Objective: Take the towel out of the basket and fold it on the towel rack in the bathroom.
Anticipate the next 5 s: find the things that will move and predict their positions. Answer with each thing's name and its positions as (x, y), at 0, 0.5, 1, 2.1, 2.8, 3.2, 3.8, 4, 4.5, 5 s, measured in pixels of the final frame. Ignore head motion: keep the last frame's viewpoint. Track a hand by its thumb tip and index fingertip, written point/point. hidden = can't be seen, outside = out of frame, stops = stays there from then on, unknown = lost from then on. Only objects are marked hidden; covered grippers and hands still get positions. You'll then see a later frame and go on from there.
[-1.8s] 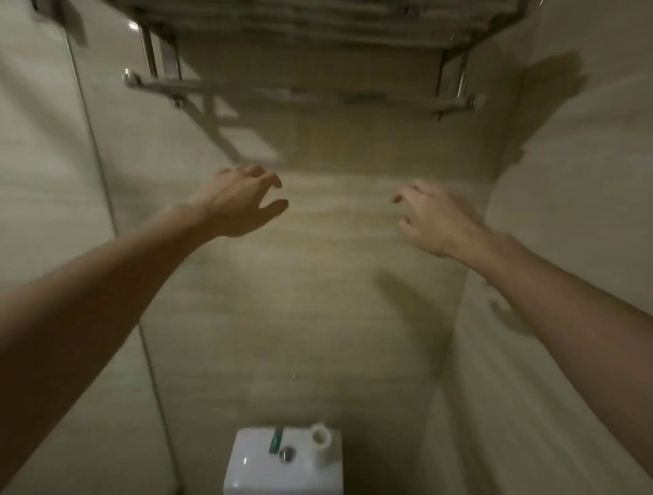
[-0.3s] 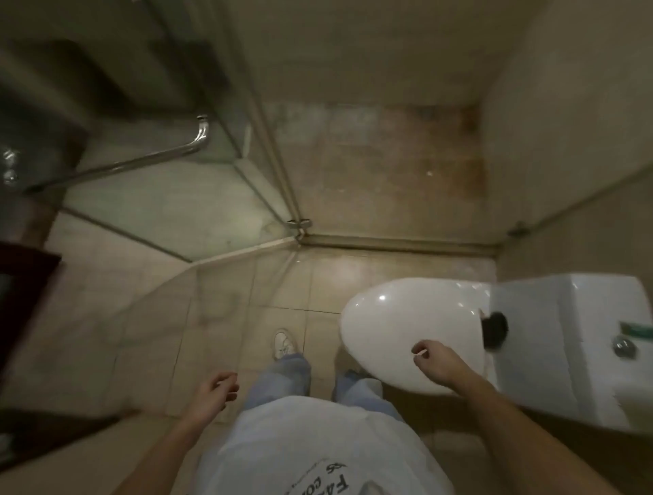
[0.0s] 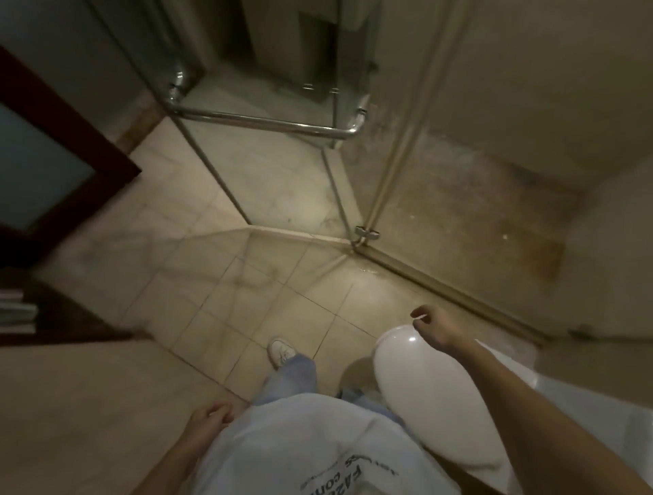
left hand: (228, 416)/(233, 423) (176, 343)/(184, 343) (67, 314)/(77, 316) outside (63, 32)/(67, 36) outside/(124, 1) outside outside outside outside
right hand: (419, 324)/(413, 318) (293, 284)/(293, 280) (259, 245)/(261, 246) (138, 126)/(146, 136) outside/(183, 3) (217, 0)/(218, 5) outside outside outside outside

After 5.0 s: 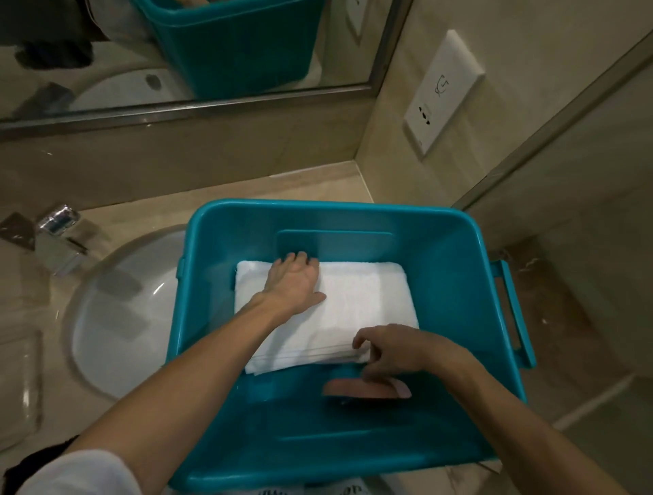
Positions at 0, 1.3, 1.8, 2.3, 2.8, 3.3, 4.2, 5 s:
folded white towel: (332, 311) (330, 313) (335, 320) (334, 313) (340, 312) (350, 310) (366, 301) (439, 484)
pink fruit-shaped dish: (365, 389) (384, 374) stops
left hand: (325, 293)/(310, 265) (314, 295)/(296, 266) (313, 303)/(290, 266) (305, 299)/(259, 262) (276, 296)/(263, 288) (296, 298)/(280, 309) (253, 285)/(252, 278) (262, 320)/(284, 262)
right hand: (361, 374)/(355, 347) (372, 298)/(378, 266) (375, 318)/(390, 277) (377, 273)/(394, 270) (388, 283)/(406, 273) (400, 272)/(414, 273) (464, 266)/(458, 268) outside

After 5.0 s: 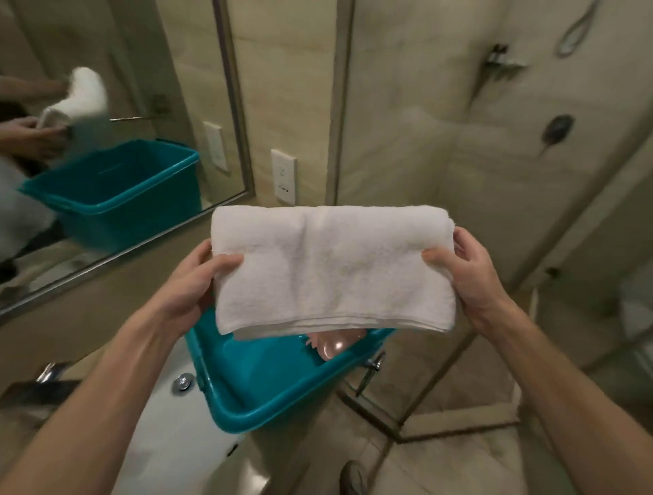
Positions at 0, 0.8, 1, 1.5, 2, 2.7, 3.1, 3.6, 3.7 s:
folded white towel: (334, 268) outside hidden hidden hidden outside outside outside outside
left hand: (243, 260)/(241, 239) outside outside unknown

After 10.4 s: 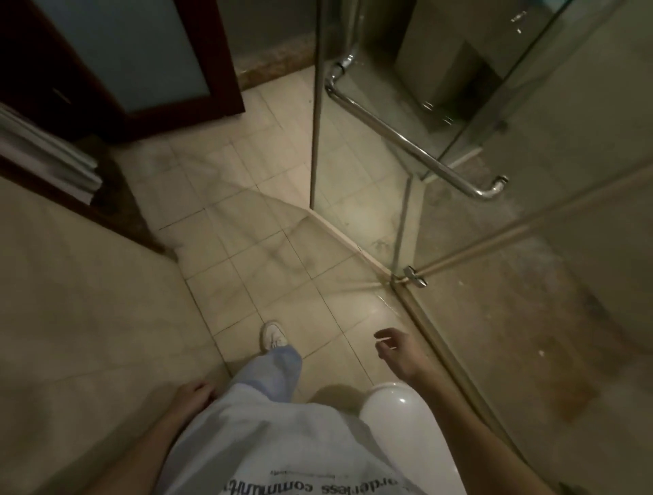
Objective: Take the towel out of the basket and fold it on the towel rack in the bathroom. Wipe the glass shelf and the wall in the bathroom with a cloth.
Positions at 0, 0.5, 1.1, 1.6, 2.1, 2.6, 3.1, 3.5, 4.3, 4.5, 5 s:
left hand: (213, 394)/(218, 402) (147, 189)/(154, 191) (129, 177)/(134, 182) (142, 62)/(145, 65) outside outside outside outside outside outside outside
right hand: (379, 347)/(376, 340) (325, 275)/(325, 274) (272, 116)/(270, 118) (290, 69)/(289, 71) (337, 61)/(336, 66) outside outside outside outside outside outside

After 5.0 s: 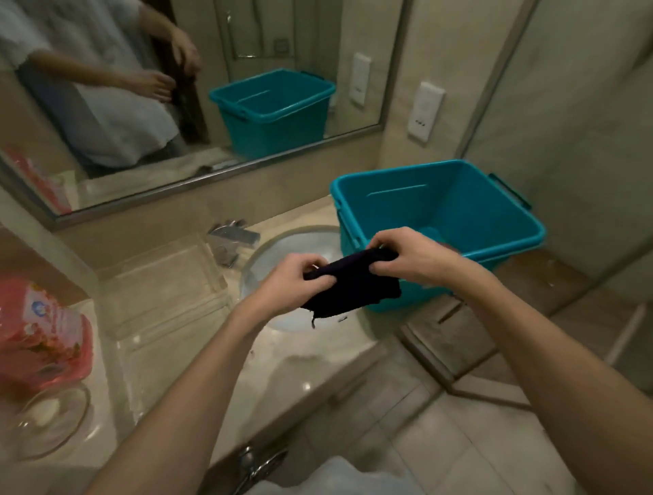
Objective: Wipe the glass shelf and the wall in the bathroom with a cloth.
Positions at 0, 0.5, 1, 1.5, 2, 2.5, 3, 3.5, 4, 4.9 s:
dark navy cloth: (352, 283) (623, 274) outside outside outside outside outside outside outside outside
left hand: (332, 279)/(333, 278) (616, 248)/(595, 242) outside outside outside outside outside outside outside outside
right hand: (372, 267)/(368, 260) outside outside outside outside outside outside outside outside outside

